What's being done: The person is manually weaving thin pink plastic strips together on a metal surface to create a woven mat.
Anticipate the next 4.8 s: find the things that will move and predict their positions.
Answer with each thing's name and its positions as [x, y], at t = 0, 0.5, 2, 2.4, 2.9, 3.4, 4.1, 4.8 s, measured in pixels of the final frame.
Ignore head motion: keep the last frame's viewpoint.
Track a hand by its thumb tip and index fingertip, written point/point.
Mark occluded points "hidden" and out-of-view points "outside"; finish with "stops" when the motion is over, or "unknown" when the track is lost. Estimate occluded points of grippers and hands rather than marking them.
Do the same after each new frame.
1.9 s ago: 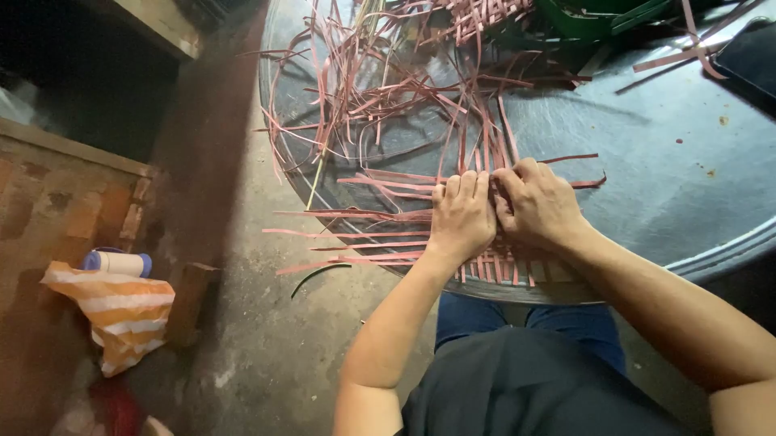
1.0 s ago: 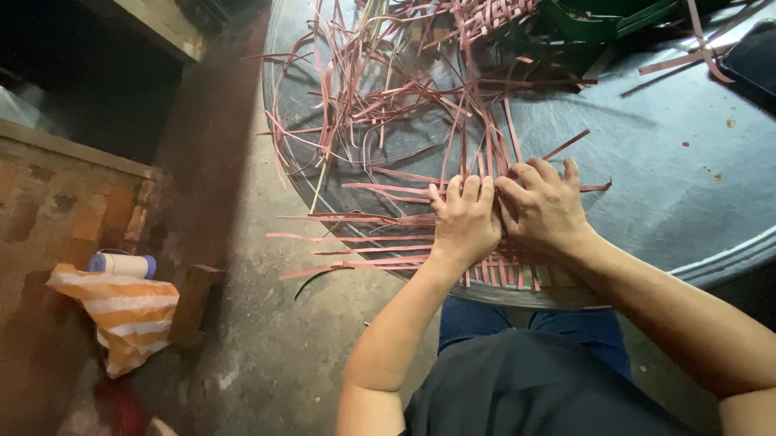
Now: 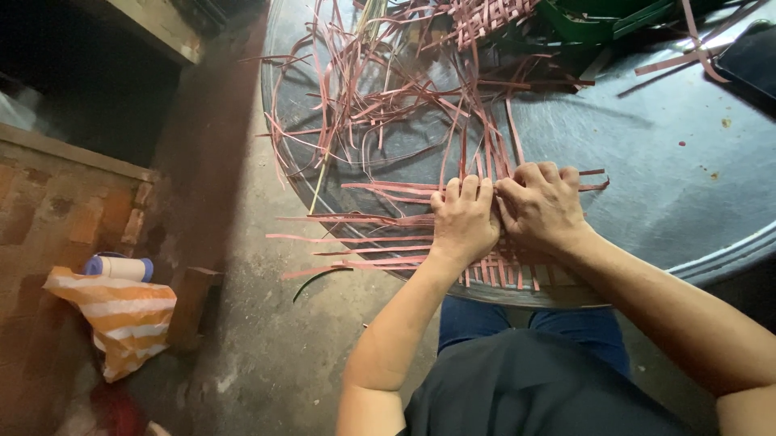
pink woven mat: [501, 231] [501, 233] [475, 228] [476, 228] [477, 228] [478, 230] [485, 228] [486, 227]
left hand: [491, 208]/[487, 184] [484, 203]/[486, 181] [458, 208]/[457, 193] [455, 213]/[461, 193] [457, 212]/[462, 194] [458, 210]/[465, 192] [497, 250]/[476, 228] [500, 248]/[479, 230]
right hand: [499, 200]/[508, 196] [499, 203]/[495, 188] [475, 206]/[469, 183] [479, 196]/[470, 180] [476, 204]/[472, 186] [475, 196]/[478, 183] [482, 201]/[476, 196] [482, 202]/[481, 191]

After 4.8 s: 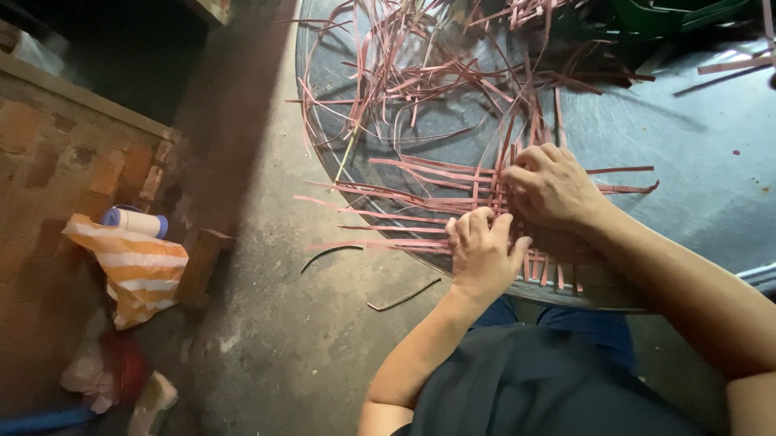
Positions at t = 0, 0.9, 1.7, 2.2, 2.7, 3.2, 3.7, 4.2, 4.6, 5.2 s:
left hand: [526, 242]/[507, 221] [530, 243]/[499, 210] [530, 246]/[496, 218] [530, 245]/[495, 222] [528, 243]/[492, 213] [527, 244]/[490, 214] [522, 246]/[491, 219] [496, 259]/[465, 240] [516, 264]/[475, 232] [515, 262]/[480, 237]
right hand: [513, 193]/[514, 182] [515, 190]/[504, 171] [512, 197]/[505, 189] [512, 197]/[507, 192] [513, 191]/[503, 178] [513, 196]/[501, 165] [493, 203]/[472, 181] [491, 206]/[469, 196] [495, 208]/[473, 197] [490, 207]/[475, 199]

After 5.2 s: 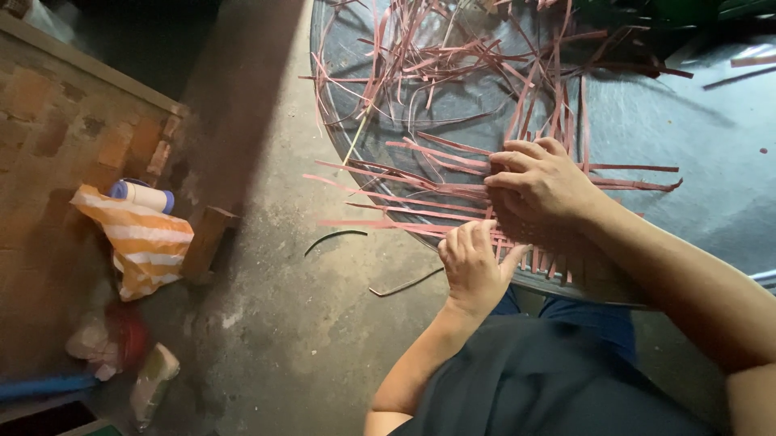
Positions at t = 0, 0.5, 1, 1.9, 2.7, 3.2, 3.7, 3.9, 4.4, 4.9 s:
left hand: [527, 251]/[493, 224] [521, 252]/[495, 233] [506, 222]/[513, 209] [514, 187]/[532, 161] [524, 160]/[532, 155] [510, 166]/[523, 154] [517, 164]/[526, 139] [521, 151]/[520, 136] [521, 121]/[525, 104] [521, 185]/[543, 160]
right hand: [504, 194]/[489, 186] [525, 173]/[502, 149] [521, 237]/[528, 176] [517, 243]/[527, 177] stops

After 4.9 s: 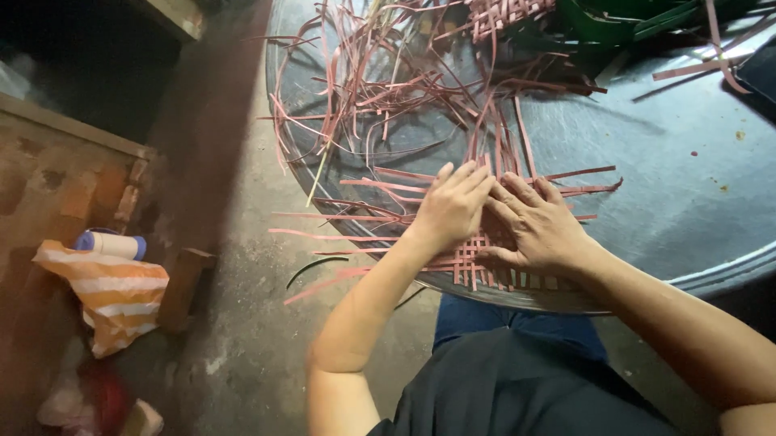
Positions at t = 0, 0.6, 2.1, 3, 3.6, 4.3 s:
left hand: [480, 202]/[496, 177] [509, 230]/[493, 183] [494, 226]/[476, 180] [506, 229]/[489, 186] [507, 231]/[493, 184] [517, 235]/[489, 192]
right hand: [479, 257]/[482, 196] [505, 243]/[527, 176] [498, 224]/[494, 185] [501, 267]/[527, 188] [492, 254]/[511, 178] [420, 171]/[414, 156]

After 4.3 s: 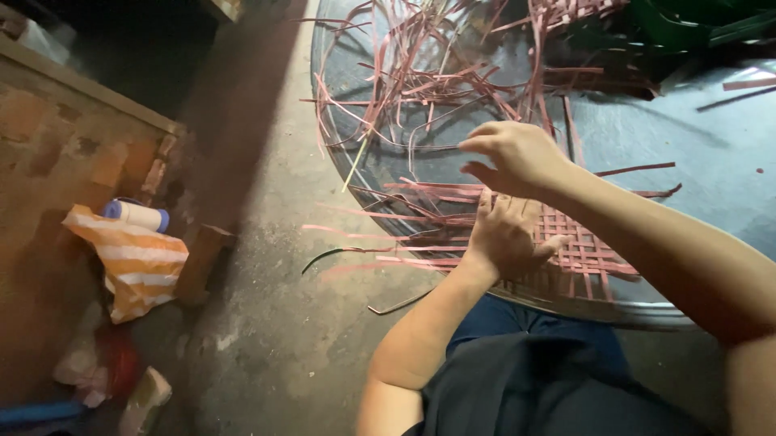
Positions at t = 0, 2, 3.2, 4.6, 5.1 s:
long pink plastic strip: hidden [533, 64] [643, 117] stops
left hand: [564, 242]/[536, 196] [566, 235]/[538, 182] [558, 226]/[556, 176] [558, 218]/[555, 175] [535, 221]/[517, 177]
right hand: [466, 168]/[462, 153] [556, 2]/[590, 12] [573, 190]/[577, 164] [566, 194]/[568, 180] [565, 197]/[568, 175]

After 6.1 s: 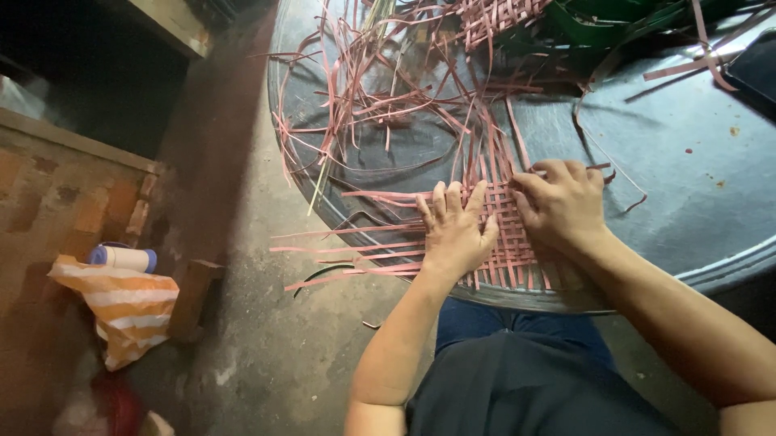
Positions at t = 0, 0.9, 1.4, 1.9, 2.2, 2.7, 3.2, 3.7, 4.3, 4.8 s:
long pink plastic strip: [576, 111] [576, 111] [655, 119] [581, 133] [641, 143] [558, 121] [532, 170] [580, 153] [558, 152] [569, 157]
left hand: [491, 222]/[482, 184] [549, 186]/[545, 167] [538, 178]/[539, 172] [531, 186]/[537, 171] [548, 197]/[553, 194] [519, 173]/[519, 190] [520, 179]/[520, 181] [524, 178]/[529, 162] [509, 167]/[514, 157] [476, 174]/[483, 175]
right hand: [517, 196]/[517, 177] [598, 122]/[622, 131] [643, 95]/[646, 94] [581, 109]/[589, 114] outside outside/[764, 20] [524, 170]/[514, 151] [544, 160]/[549, 163] [554, 147]/[574, 159] [592, 149]/[583, 158]

